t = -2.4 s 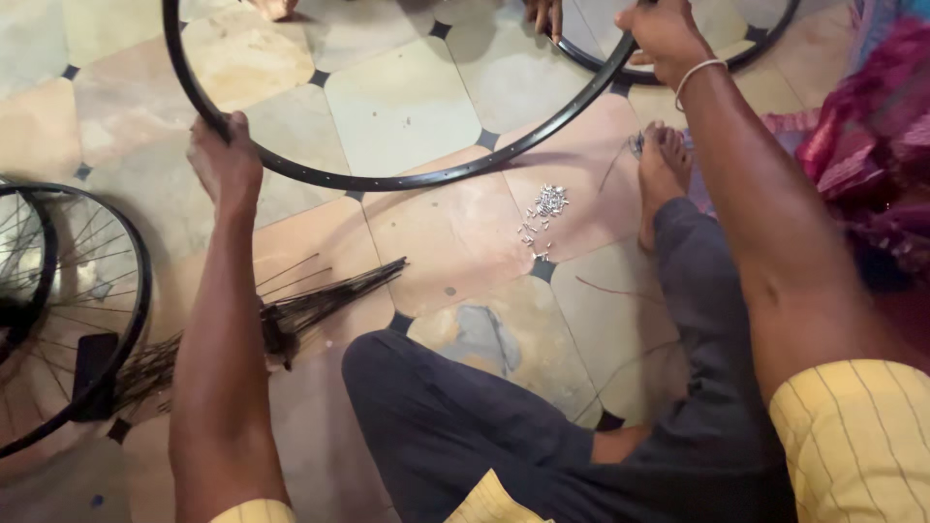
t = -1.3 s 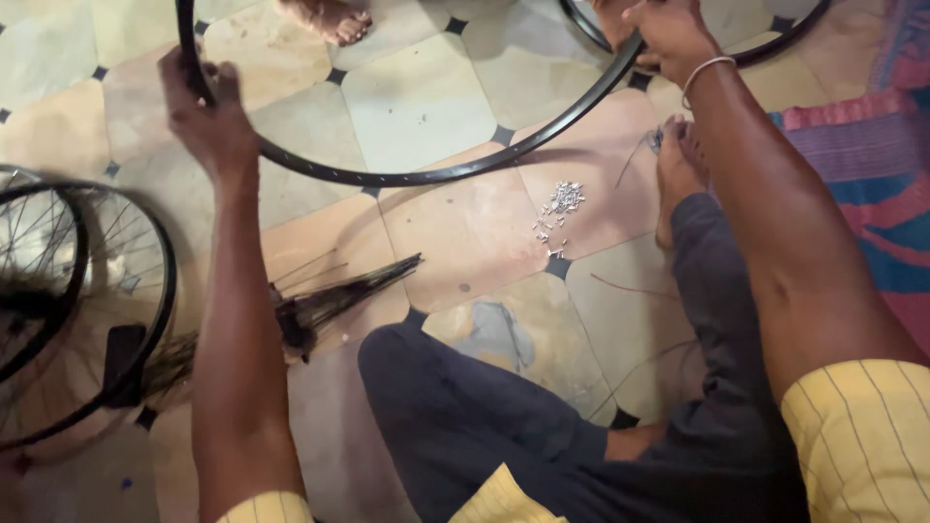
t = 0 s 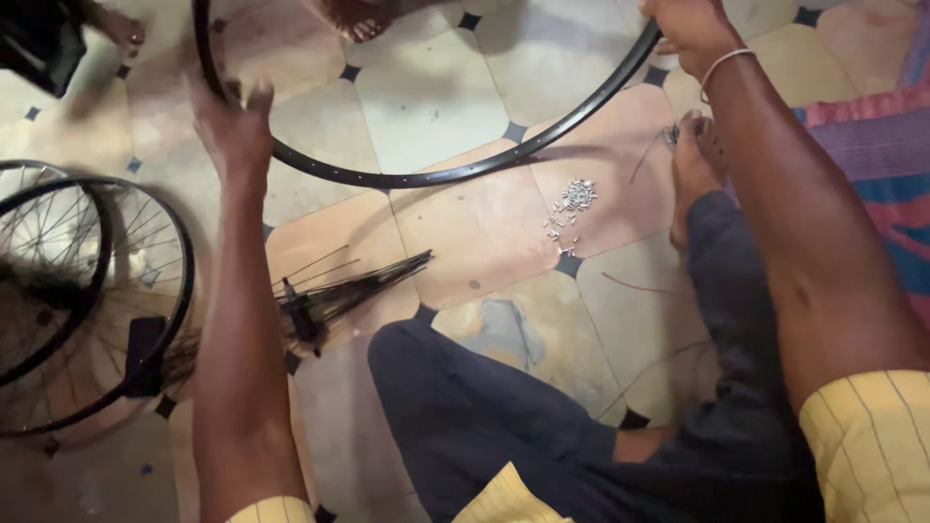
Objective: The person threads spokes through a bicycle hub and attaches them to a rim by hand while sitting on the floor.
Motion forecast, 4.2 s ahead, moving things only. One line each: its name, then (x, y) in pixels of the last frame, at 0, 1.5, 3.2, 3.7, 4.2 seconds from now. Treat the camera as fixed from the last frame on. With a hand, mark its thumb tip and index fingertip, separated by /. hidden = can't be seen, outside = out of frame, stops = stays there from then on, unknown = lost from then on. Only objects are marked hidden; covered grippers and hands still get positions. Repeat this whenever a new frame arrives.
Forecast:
black bicycle rim: (424, 65) (417, 60) hidden hidden (350, 249)
left hand: (262, 85)/(212, 54) (236, 99)/(229, 102) unknown

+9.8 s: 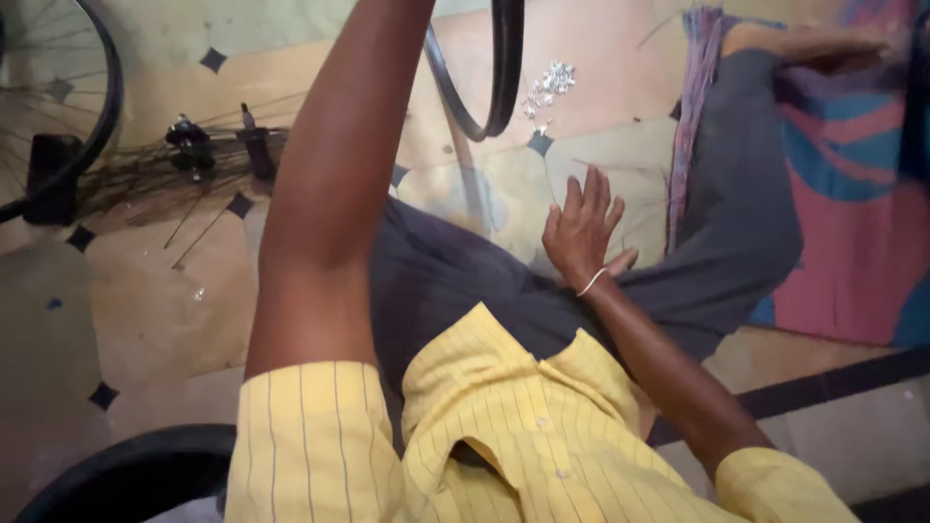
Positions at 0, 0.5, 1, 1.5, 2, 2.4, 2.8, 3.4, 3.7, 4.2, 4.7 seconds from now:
black bicycle rim: hidden hidden (470, 66) (514, 91) (531, 108) (534, 126) (554, 138) (556, 133) (560, 133) (565, 117) (671, 45)
long black hub with spokes: (257, 148) (257, 148) (257, 148) (257, 148) (257, 148) (257, 148) (257, 148) (257, 148) (267, 156) (253, 157) outside
right hand: (553, 224)/(571, 194) (547, 250)/(564, 222) (501, 198)/(483, 208) (633, 174)/(657, 148) (623, 169)/(658, 156) (623, 191)/(642, 179) (655, 210)/(662, 202) (641, 215)/(650, 199) (642, 218)/(648, 202) (632, 211)/(637, 199) (519, 74)/(530, 41)

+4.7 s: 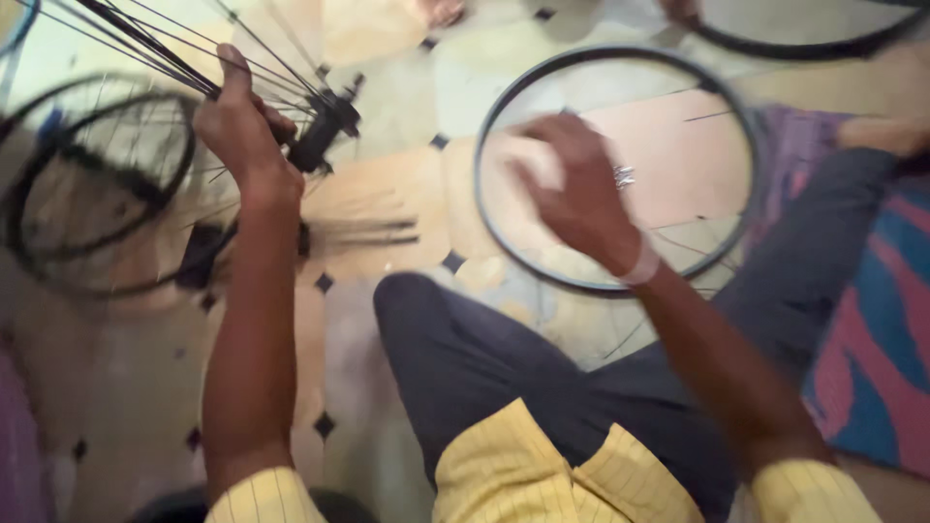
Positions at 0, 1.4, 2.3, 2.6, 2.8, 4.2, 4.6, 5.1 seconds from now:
long black hub with spokes: (320, 134) (497, 164) (500, 164) (502, 168) (508, 163) (517, 170) (529, 174) (519, 186)
left hand: (224, 57)/(245, 102) outside/(426, 28) outside/(422, 53) (463, 10)/(447, 59) (474, 11)/(460, 58) (495, 25)/(493, 80) (504, 46)/(509, 76) (470, 28)/(476, 65)
right hand: (521, 171)/(531, 140) (543, 106)/(537, 101) (585, 114)/(572, 70) unknown

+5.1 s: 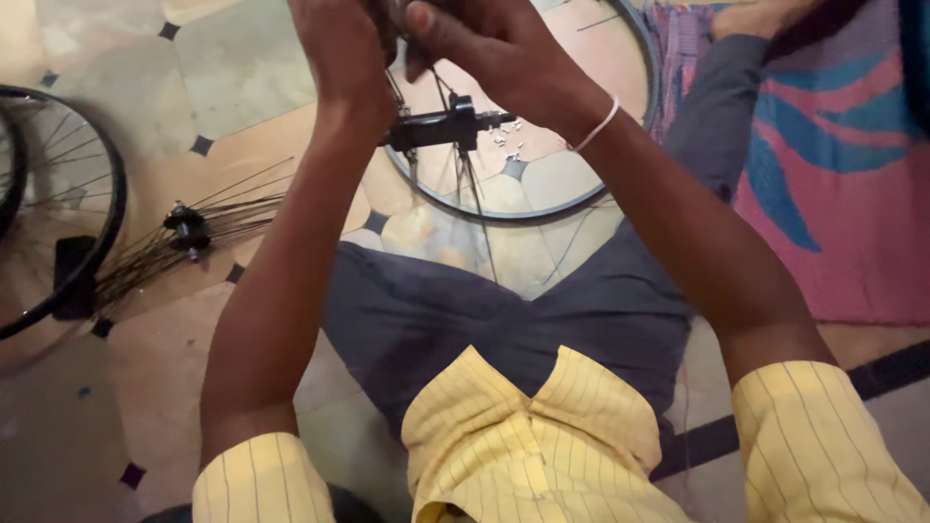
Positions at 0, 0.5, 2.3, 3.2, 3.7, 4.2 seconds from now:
black bicycle rim: (516, 90) (516, 90) (516, 90) (429, 60) (373, 85) (332, 96)
long black hub with spokes: (433, 128) (432, 143) hidden hidden (664, 106) (620, 149)
left hand: outside/(355, 6) outside/(360, 10) (335, 107)/(297, 110) outside (442, 175)/(421, 191) (426, 197)/(385, 194)
right hand: (424, 19)/(406, 39) (420, 38)/(407, 76) unknown

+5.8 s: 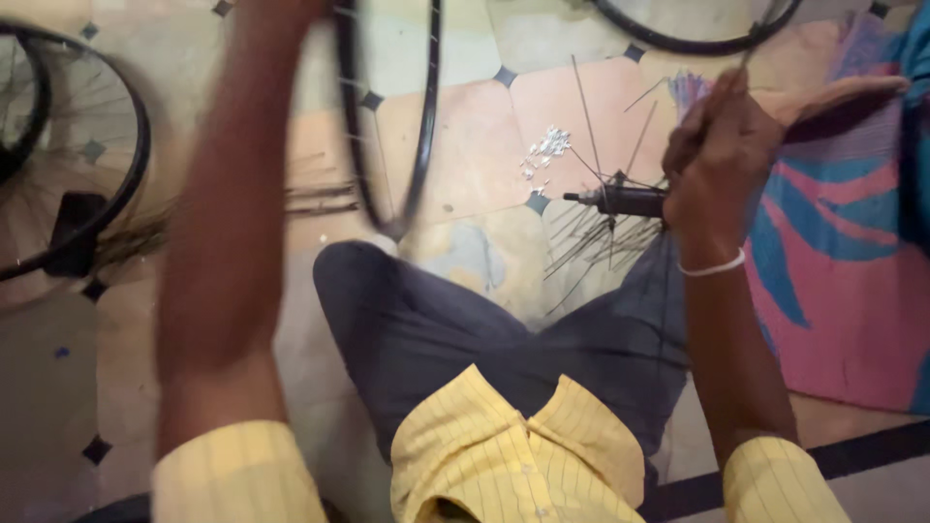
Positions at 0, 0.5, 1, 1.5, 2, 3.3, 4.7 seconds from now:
black bicycle rim: (387, 102) (435, 102) (470, 114) (442, 106) (440, 109) (447, 109) (399, 245)
long black hub with spokes: (635, 200) (722, 250) (665, 255) (624, 247) (601, 249) (596, 249) (623, 254)
left hand: (425, 1)/(399, 4) outside outside (459, 10)/outside outside/(432, 16) outside/(433, 4) (473, 325)/(463, 306)
right hand: (741, 74)/(704, 118) (925, 145)/(836, 193) (790, 152)/(745, 198) (716, 137)/(682, 184) (677, 138)/(646, 190) (665, 140)/(634, 194) (712, 200)/(691, 240)

